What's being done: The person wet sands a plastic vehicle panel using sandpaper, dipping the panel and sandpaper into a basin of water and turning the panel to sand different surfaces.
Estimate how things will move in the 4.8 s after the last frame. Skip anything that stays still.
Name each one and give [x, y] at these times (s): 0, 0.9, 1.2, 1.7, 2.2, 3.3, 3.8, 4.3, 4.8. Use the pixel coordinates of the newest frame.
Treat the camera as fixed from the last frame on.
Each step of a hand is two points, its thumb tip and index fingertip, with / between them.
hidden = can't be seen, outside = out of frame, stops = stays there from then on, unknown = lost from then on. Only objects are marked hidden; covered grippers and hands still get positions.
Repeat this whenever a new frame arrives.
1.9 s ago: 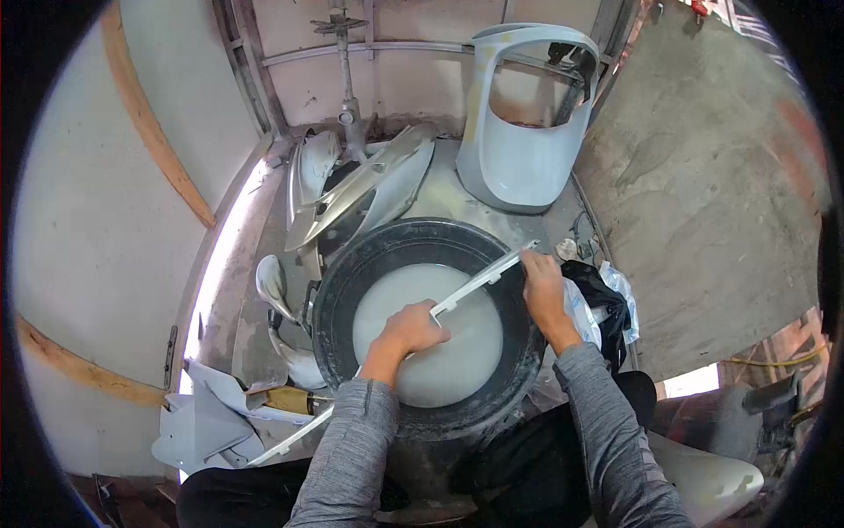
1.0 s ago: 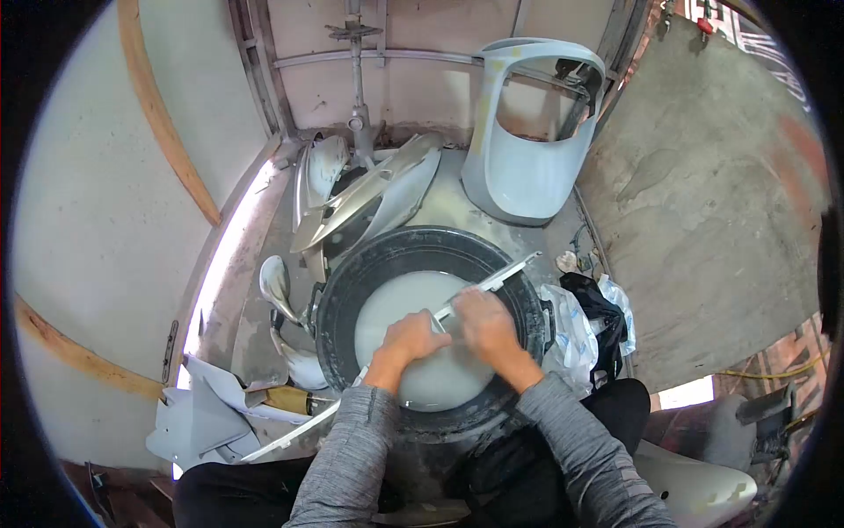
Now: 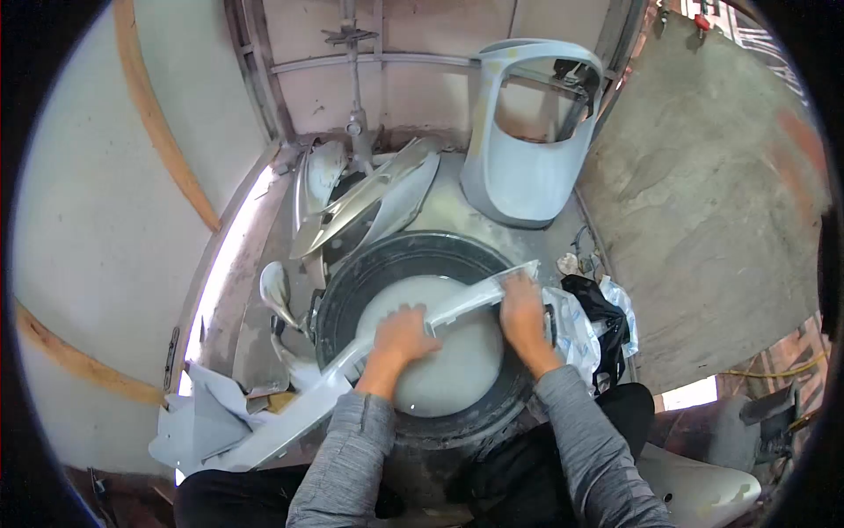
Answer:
long white plastic vehicle panel: [369, 343] [337, 346] [371, 322] [379, 295] [395, 293] [387, 268] [411, 267] [454, 259] [461, 266]
small dark gray sandpaper piece: hidden [450, 287] [463, 331] [460, 350] [422, 303] [414, 307] [434, 283] [485, 249] [475, 280]
left hand: [434, 344]/[422, 312] [394, 330]/[381, 289] [375, 349]/[359, 302] [384, 311]/[365, 275] [399, 316]/[399, 285] [409, 280]/[364, 240] [412, 311]/[394, 283] [408, 414]/[384, 357] [416, 400]/[404, 336]
right hand: [508, 296]/[505, 275] [454, 294]/[449, 288] [466, 333]/[460, 327] [462, 349]/[461, 343] [429, 309]/[421, 296] [408, 308]/[405, 301] [429, 295]/[437, 283] [475, 259]/[484, 247] [468, 288]/[475, 274]

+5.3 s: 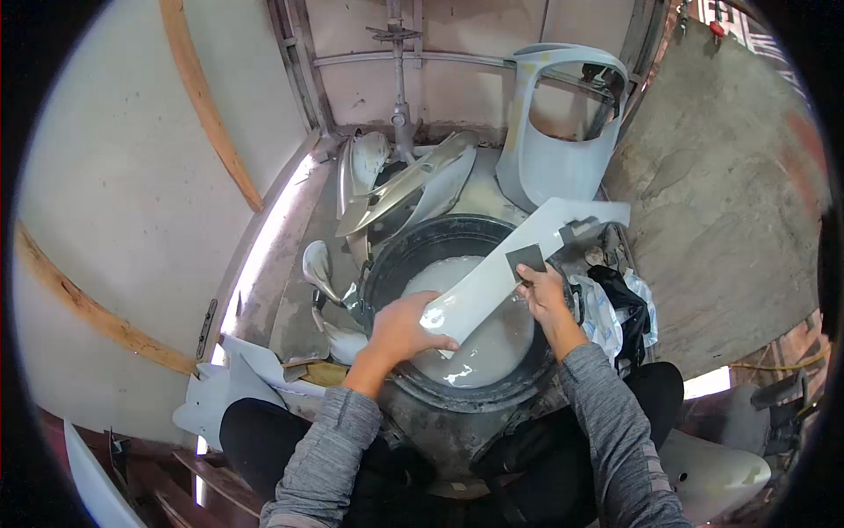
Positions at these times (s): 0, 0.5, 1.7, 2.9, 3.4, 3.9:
long white plastic vehicle panel: [508, 260] [497, 261] [509, 249] [515, 271] [511, 183] [450, 185]
small dark gray sandpaper piece: [526, 261] [466, 311] [470, 295] hidden hidden [489, 249]
left hand: [453, 347]/[434, 301] [438, 299]/[431, 304] [450, 300]/[451, 321] [442, 361]/[433, 336] [459, 331]/[448, 309] [465, 218]/[401, 191]
right hand: [518, 265]/[521, 256] [482, 326]/[478, 310] [489, 321]/[477, 296] [536, 255]/[542, 248] [516, 203]/[529, 188] [483, 254]/[483, 229]

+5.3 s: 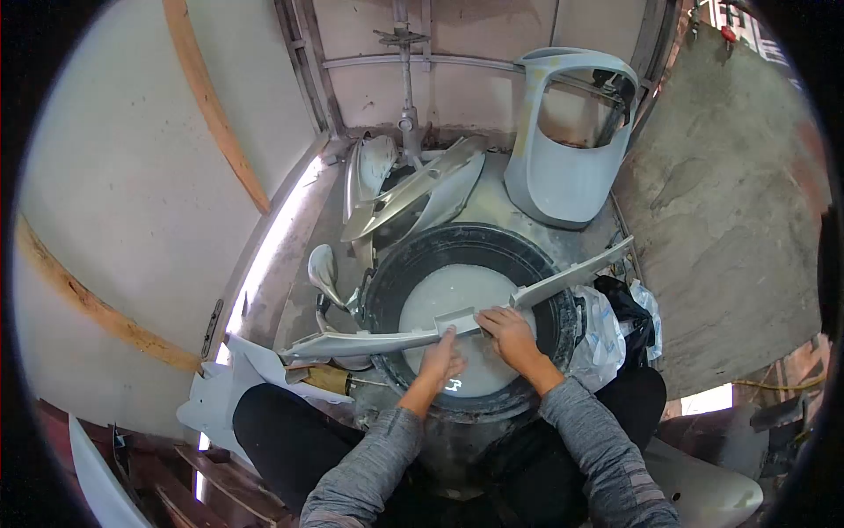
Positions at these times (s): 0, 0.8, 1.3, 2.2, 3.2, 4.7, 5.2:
long white plastic vehicle panel: [455, 326] [469, 313] [466, 315] [469, 313] [476, 306] [469, 313] [468, 307]
small dark gray sandpaper piece: hidden hidden hidden hidden [464, 319] [493, 299] hidden
right hand: [492, 335]/[478, 317] [481, 341]/[474, 324] [481, 334]/[475, 315] [483, 330]/[477, 316] [470, 335]/[460, 319] [481, 329]/[472, 314] [478, 330]/[469, 316]

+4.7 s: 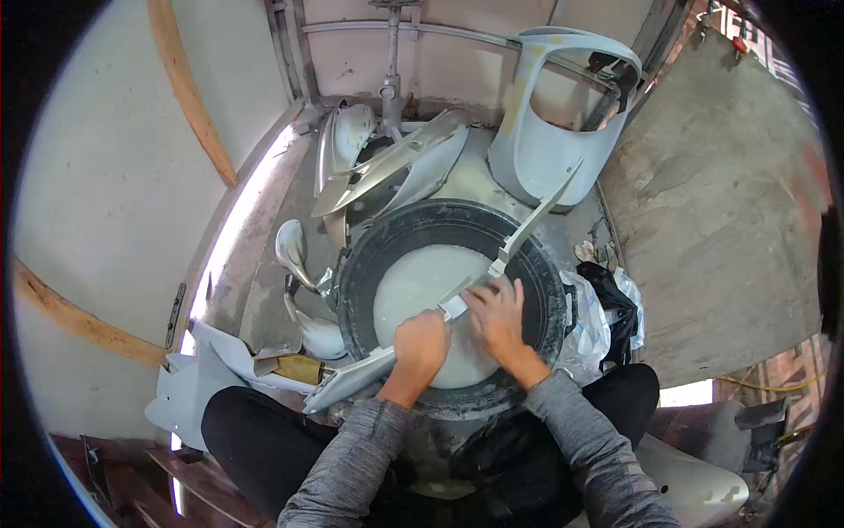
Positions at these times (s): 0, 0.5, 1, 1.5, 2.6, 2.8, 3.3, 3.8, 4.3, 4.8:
right hand: [469, 317]/[459, 301] [465, 319]/[456, 303] [460, 323]/[454, 309] [465, 320]/[455, 306] [471, 312]/[466, 297] [459, 322]/[453, 311] [465, 312]/[460, 303] [454, 319]/[446, 308] [453, 311]/[444, 303] [478, 274]/[472, 264]

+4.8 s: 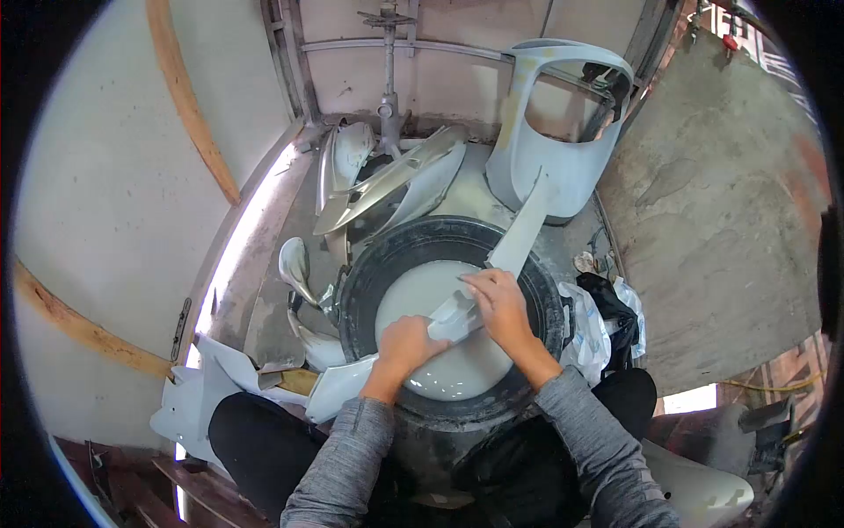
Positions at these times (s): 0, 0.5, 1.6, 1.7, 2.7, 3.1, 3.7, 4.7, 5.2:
long white plastic vehicle panel: [452, 317] [447, 325] [434, 334] [430, 338] [429, 349] [431, 349] [436, 348] stops
small dark gray sandpaper piece: [468, 286] hidden [454, 302] [455, 311] [458, 331] [455, 324] [461, 328] [466, 332] [454, 322]
left hand: [449, 343]/[428, 328] [450, 347]/[430, 330] [433, 295]/[412, 293] [424, 299]/[410, 301] [419, 306]/[408, 309] [424, 306]/[413, 310] stops
right hand: [472, 290]/[466, 279] [455, 312]/[460, 314] [445, 316]/[446, 316] [447, 322]/[449, 319] [443, 339]/[455, 327] [444, 332]/[459, 325] [451, 336]/[467, 330] [453, 339]/[471, 334] [444, 333]/[463, 328]

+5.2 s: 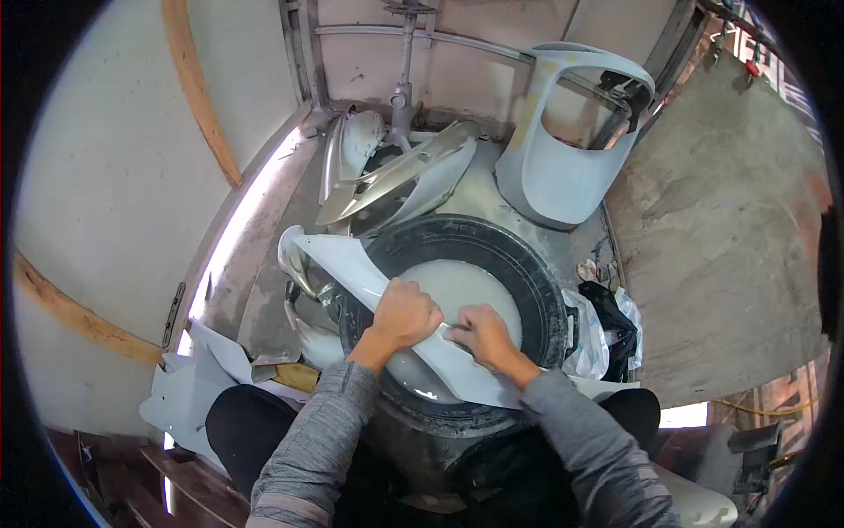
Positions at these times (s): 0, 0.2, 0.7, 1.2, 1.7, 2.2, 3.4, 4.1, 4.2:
small dark gray sandpaper piece: [460, 327] [456, 327] [469, 330] [468, 329] [470, 332] [479, 333] [457, 326] [448, 312] [451, 318]
right hand: [449, 337]/[469, 334] [448, 336]/[466, 331] [458, 336]/[483, 331] [456, 338]/[480, 331] [463, 340]/[486, 333] [467, 342]/[489, 336] [449, 332]/[469, 330] [440, 321]/[452, 322] [446, 323]/[458, 324]

